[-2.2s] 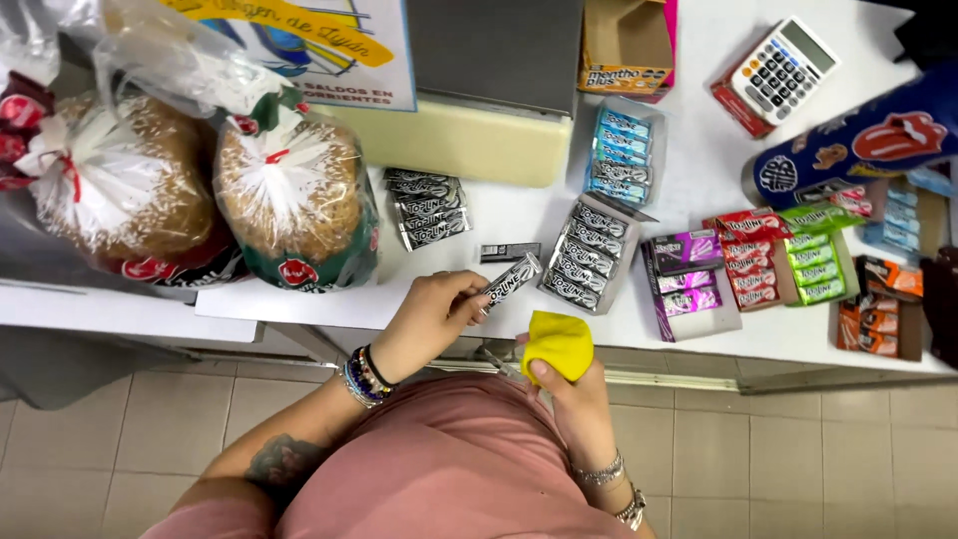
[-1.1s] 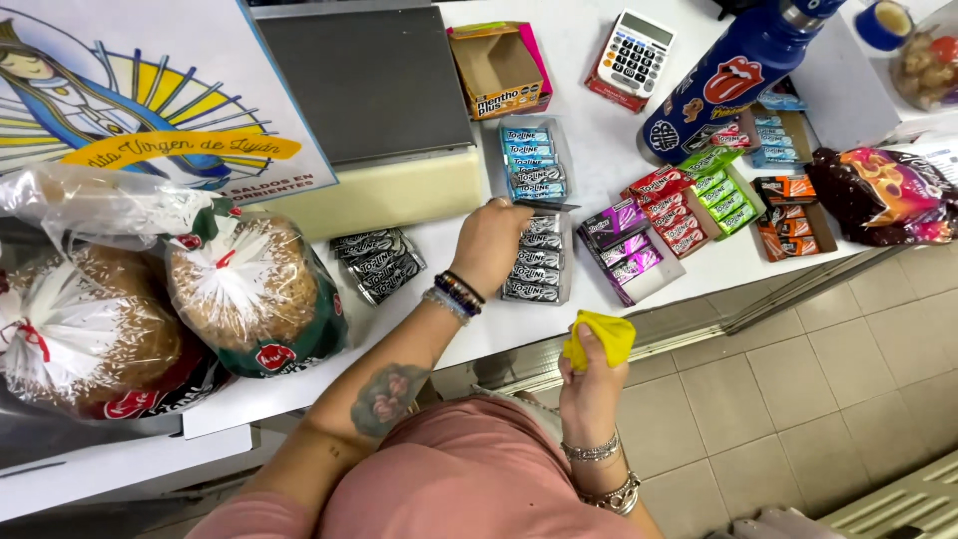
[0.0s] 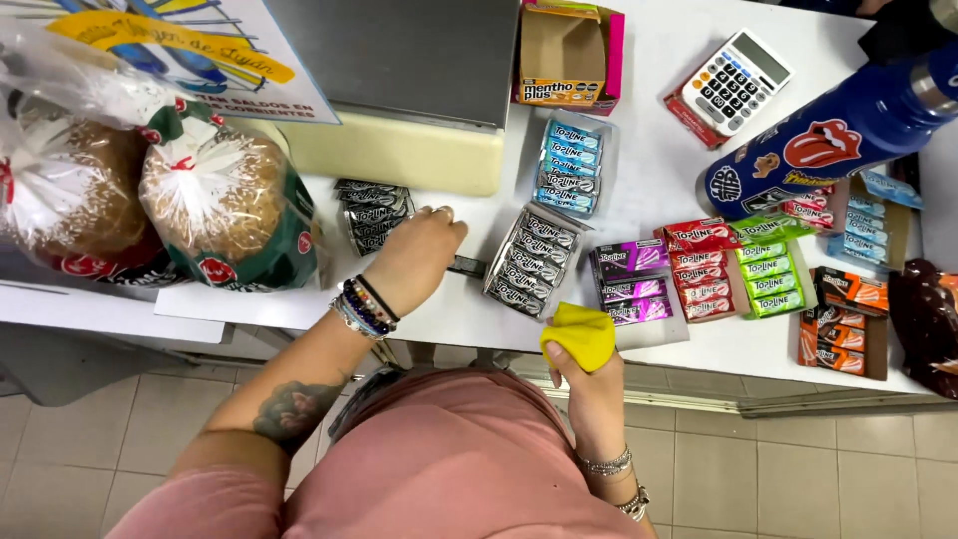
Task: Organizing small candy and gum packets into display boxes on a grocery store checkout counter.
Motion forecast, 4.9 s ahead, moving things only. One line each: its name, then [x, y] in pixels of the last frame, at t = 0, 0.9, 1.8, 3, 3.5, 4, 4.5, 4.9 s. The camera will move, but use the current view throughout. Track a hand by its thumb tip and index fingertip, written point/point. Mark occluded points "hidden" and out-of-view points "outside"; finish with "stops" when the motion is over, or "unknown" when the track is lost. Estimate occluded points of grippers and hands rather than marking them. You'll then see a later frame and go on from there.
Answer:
yellow cloth: [581, 335] [617, 381] [647, 408] [660, 373] [571, 344] [543, 338] [629, 370] [637, 384]
black Topline gum packet: [461, 265] [619, 360] [661, 387] [547, 228] hidden hidden hidden hidden
black Topline gum packet: [384, 237] [384, 237] [384, 237] [384, 237] [389, 236] [496, 300] [556, 374] [552, 233]
left hand: [459, 259]/[463, 244] [569, 374]/[598, 379] [606, 392]/[595, 398] [562, 294]/[560, 248] [367, 262]/[380, 242] [485, 325]/[495, 284] [530, 381]/[563, 358] [498, 242]/[543, 224]
right hand: [548, 337]/[558, 336] [614, 381]/[597, 356] [617, 381]/[636, 371] [644, 359]/[662, 354] [548, 356]/[554, 322] [525, 356]/[527, 331] [603, 356]/[619, 353] [617, 370]/[632, 364]

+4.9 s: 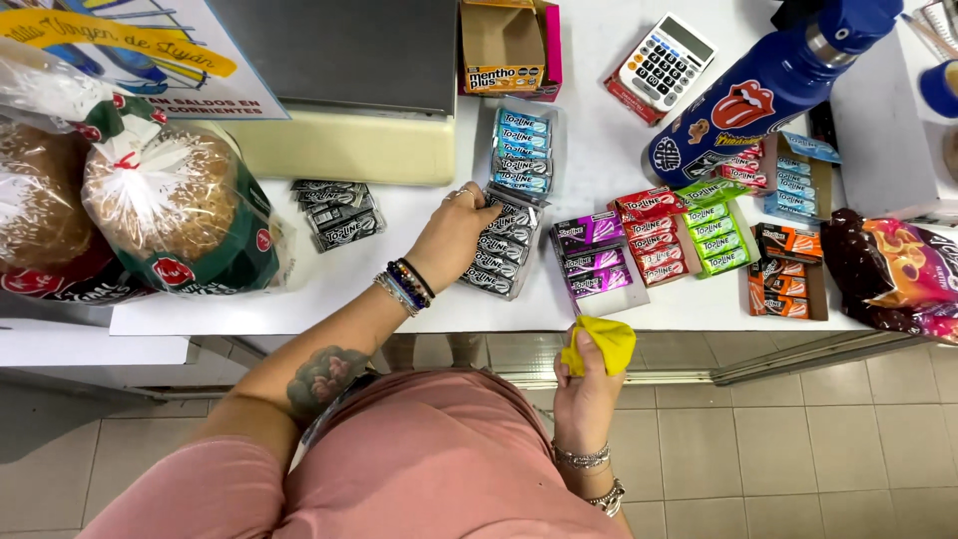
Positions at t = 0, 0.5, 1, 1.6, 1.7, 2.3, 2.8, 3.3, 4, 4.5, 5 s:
yellow cloth: [602, 344] [607, 345] [580, 328] [539, 310] [539, 309] [530, 330] [565, 330] [610, 350] [630, 343] outside [603, 316]
black Topline gum packet: hidden hidden hidden hidden hidden [333, 190] [541, 264] [609, 329] [514, 230] [505, 244] hidden
left hand: [458, 227]/[499, 205] [493, 269]/[510, 235] [472, 254]/[472, 206] [330, 234]/[345, 206] [329, 232]/[348, 204] [356, 221]/[356, 209] [508, 263]/[504, 254] [565, 347]/[555, 344] [508, 233]/[531, 226] [501, 266]/[519, 255] [492, 256]/[511, 237]
right hand: [581, 333]/[596, 327] [583, 334]/[598, 326] [553, 321]/[565, 307] [510, 311]/[522, 294] [510, 312]/[521, 296] [513, 341]/[511, 315] [542, 337]/[546, 309] [584, 334]/[607, 320] [609, 328]/[628, 324] outside [569, 315]/[616, 268]

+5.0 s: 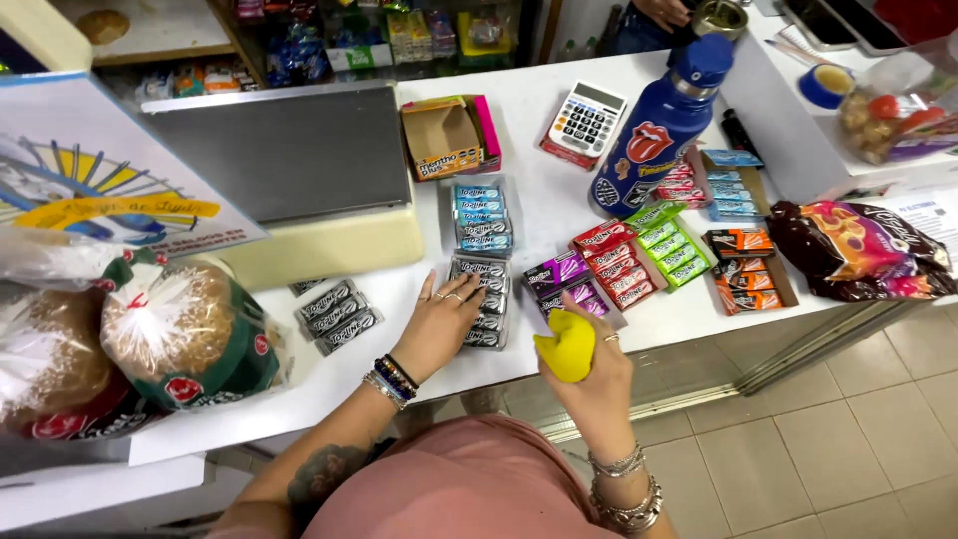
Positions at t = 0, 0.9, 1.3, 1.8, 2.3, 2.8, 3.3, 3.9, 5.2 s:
yellow cloth: [567, 344] [728, 345] [518, 355] [515, 357] [642, 362] [626, 379] [600, 369] [561, 349] [547, 357]
black Topline gum packet: [347, 331] [349, 330] [381, 330] [507, 338] [486, 337] [477, 321] hidden hidden hidden
black Topline gum packet: hidden hidden [343, 333] [343, 333] [343, 333] [343, 333] [343, 333] [343, 333] [366, 336]
left hand: [470, 314]/[484, 293] [342, 344]/[331, 333] [377, 340]/[365, 337] [471, 368]/[488, 336] [462, 348]/[473, 335] [477, 339]/[485, 313] [505, 364]/[491, 313] [505, 332]/[488, 292] [381, 329]/[330, 310]
right hand: [539, 350]/[567, 299] [676, 298]/[725, 296] [486, 374]/[490, 355] [478, 362]/[487, 366] [610, 342]/[633, 341] [594, 369]/[612, 361] [567, 362]/[586, 351] [529, 352]/[541, 337] [516, 363]/[527, 344]

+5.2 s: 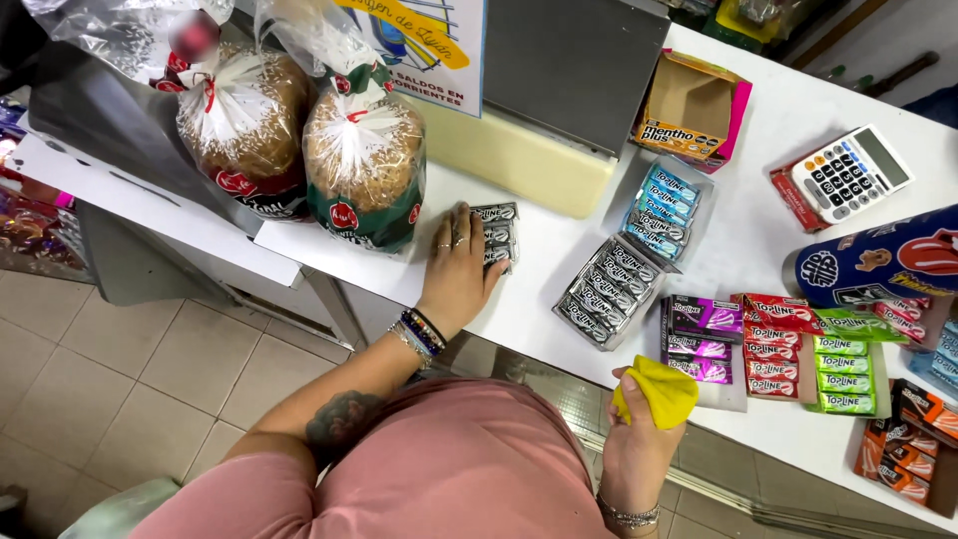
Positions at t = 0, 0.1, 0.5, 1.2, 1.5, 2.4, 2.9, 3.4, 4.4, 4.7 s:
yellow cloth: [660, 392] [660, 392] [624, 379] [546, 373] [563, 385] [607, 434] [603, 422] [560, 382] [714, 439] [745, 468]
black Topline gum packet: hidden [489, 258] [487, 258] [547, 353] [520, 371] [597, 306] stops
black Topline gum packet: hidden hidden hidden [480, 238] [480, 238] [480, 238] [480, 238] [484, 241] [644, 410] [628, 287]
black Topline gum packet: [491, 256] [496, 272] [495, 273] [481, 282] stops
left hand: [508, 259]/[476, 213] [509, 262]/[481, 222] [480, 284]/[469, 256] [500, 359]/[503, 361] [494, 368]/[485, 365] [574, 310]/[591, 307] [550, 326]/[573, 296] [466, 257]/[456, 242] [619, 406]/[646, 399] [608, 286]/[626, 280]
right hand: [626, 378]/[645, 366] [625, 378]/[641, 366] [593, 377]/[611, 348] [510, 356]/[519, 351] [533, 362]/[552, 360] [602, 399]/[618, 411] [589, 393]/[607, 402] [515, 392]/[548, 364] [706, 409]/[724, 416] [738, 442]/[748, 450]

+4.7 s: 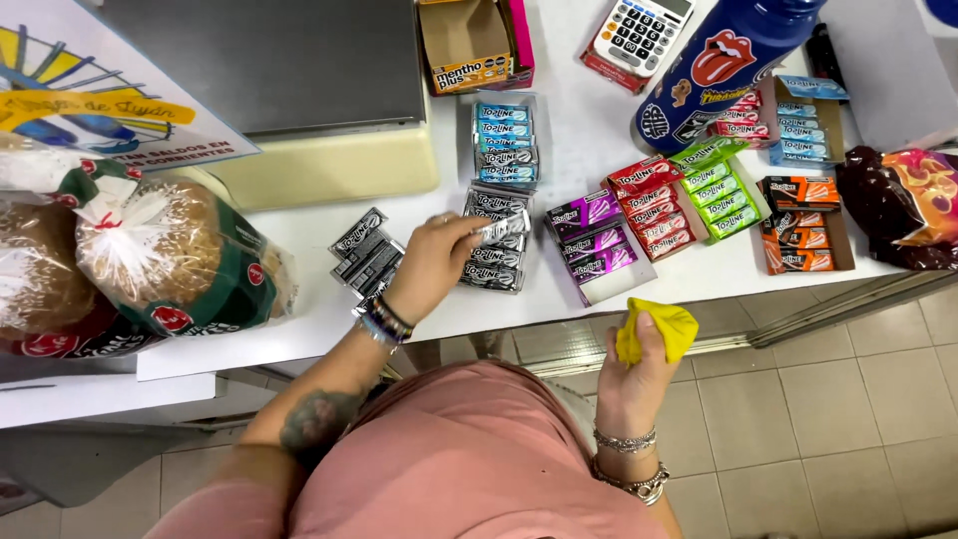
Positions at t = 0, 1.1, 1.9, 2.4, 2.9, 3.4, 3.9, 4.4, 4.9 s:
yellow cloth: [662, 329] [551, 312] [576, 333] [628, 342] [633, 349] [617, 349] [596, 335] [531, 320] [546, 328]
black Topline gum packet: [501, 228] [498, 201] [498, 201] [498, 201] hidden hidden hidden hidden hidden
black Topline gum packet: [358, 232] [360, 230] [564, 312] [571, 333] [496, 220] hidden hidden hidden hidden
black Topline gum packet: [361, 255] [361, 255] [361, 255] [361, 255] [361, 255] [361, 255] [361, 255] [365, 250] [530, 308]
left hand: [480, 237]/[492, 223] [350, 247]/[340, 238] [523, 334]/[557, 302] [533, 337]/[564, 325] [456, 229]/[471, 225] [508, 256]/[510, 219] [506, 277]/[496, 239] [359, 257]/[349, 256] [498, 344]/[512, 312]
right hand: [643, 311]/[659, 312] [528, 322]/[536, 304] [538, 327]/[550, 316] [597, 330]/[611, 321] [603, 336]/[620, 333] [590, 340]/[603, 330] [569, 329]/[587, 320] [508, 338]/[518, 328] [516, 329]/[527, 308]

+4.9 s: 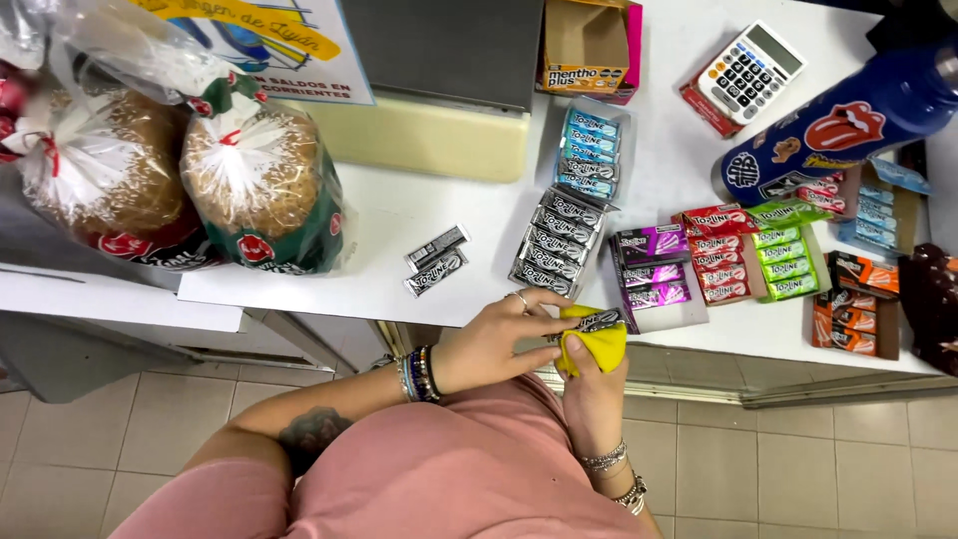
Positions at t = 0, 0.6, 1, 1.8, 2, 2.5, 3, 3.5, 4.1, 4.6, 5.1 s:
yellow cloth: [597, 344] [616, 364] [692, 370] [654, 357] [615, 341] [562, 330] [574, 342] [650, 378] [667, 359] [672, 344] [675, 328]
black Topline gum packet: [593, 322] [618, 341] [577, 279] [558, 265] hidden hidden hidden hidden hidden hidden hidden
black Topline gum packet: [436, 247] [436, 247] [436, 247] [436, 247] [443, 240] [437, 243] [513, 265] [629, 357] [616, 319] [647, 325] [597, 310]
left hand: [554, 349]/[577, 321] [573, 354]/[576, 339] [545, 274]/[555, 268] [541, 277]/[541, 255] [442, 248]/[430, 234] [434, 252]/[418, 242] [536, 285]/[529, 274] [606, 370]/[607, 365] [592, 333]/[592, 330] [575, 328]/[588, 330] [575, 309]/[574, 308]
right hand: [568, 338]/[580, 320] [578, 345]/[606, 332] [679, 353]/[690, 354] [629, 343]/[649, 337] [592, 345]/[606, 334] [536, 344]/[543, 330] [562, 350]/[558, 343] [618, 360]/[638, 362] [644, 359]/[643, 345] [632, 315]/[656, 312] [651, 307]/[672, 308]

